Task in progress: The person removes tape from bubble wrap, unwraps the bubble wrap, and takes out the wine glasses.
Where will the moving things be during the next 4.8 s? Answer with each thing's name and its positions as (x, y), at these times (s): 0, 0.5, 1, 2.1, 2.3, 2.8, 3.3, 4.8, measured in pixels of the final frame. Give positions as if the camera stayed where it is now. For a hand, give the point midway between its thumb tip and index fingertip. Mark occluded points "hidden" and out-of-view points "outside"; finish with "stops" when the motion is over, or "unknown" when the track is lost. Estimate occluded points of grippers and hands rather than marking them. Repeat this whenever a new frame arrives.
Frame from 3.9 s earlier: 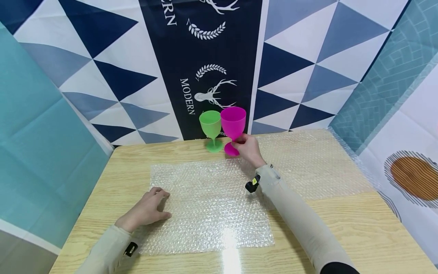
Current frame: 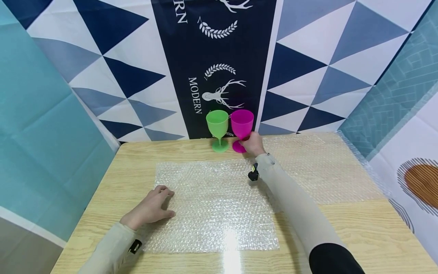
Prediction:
left hand: (181, 204) (181, 204) (181, 204) (182, 205) (182, 205) (181, 204) (180, 203) (158, 215)
right hand: (249, 141) (247, 141) (246, 141) (257, 150) (259, 157) (274, 180) (279, 203) (277, 212)

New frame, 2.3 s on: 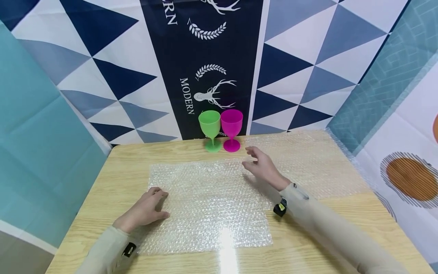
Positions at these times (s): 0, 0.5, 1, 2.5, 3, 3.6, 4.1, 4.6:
left hand: (176, 205) (175, 204) (174, 202) (152, 216) (153, 218) (154, 219) (156, 224) (157, 223)
right hand: (251, 156) (266, 177) (271, 199) (269, 208) (270, 202) (270, 207) (267, 198) (269, 202)

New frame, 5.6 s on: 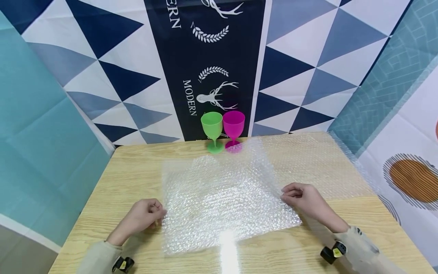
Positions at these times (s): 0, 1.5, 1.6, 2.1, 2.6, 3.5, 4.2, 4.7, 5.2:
clear bubble wrap sheet: (222, 194) (264, 182) (265, 181) (275, 178) (283, 175) (299, 169) (305, 163) stops
left hand: (171, 213) (215, 205) (217, 205) (226, 200) (233, 194) (250, 185) (258, 175) (264, 173) (262, 172)
right hand: (288, 196) (331, 180) (333, 179) (342, 180) (349, 178) (363, 175) (369, 168) stops

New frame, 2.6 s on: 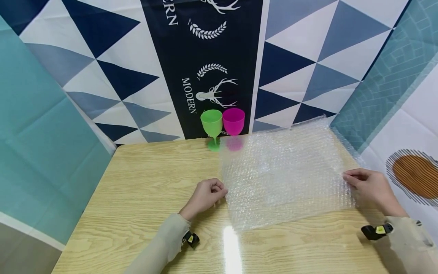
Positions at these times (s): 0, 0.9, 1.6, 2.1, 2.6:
clear bubble wrap sheet: (283, 172) (299, 166) (306, 160) stops
left hand: (233, 192) (250, 183) (258, 173) (264, 171) (262, 170)
right hand: (350, 175) (366, 172) (372, 165) stops

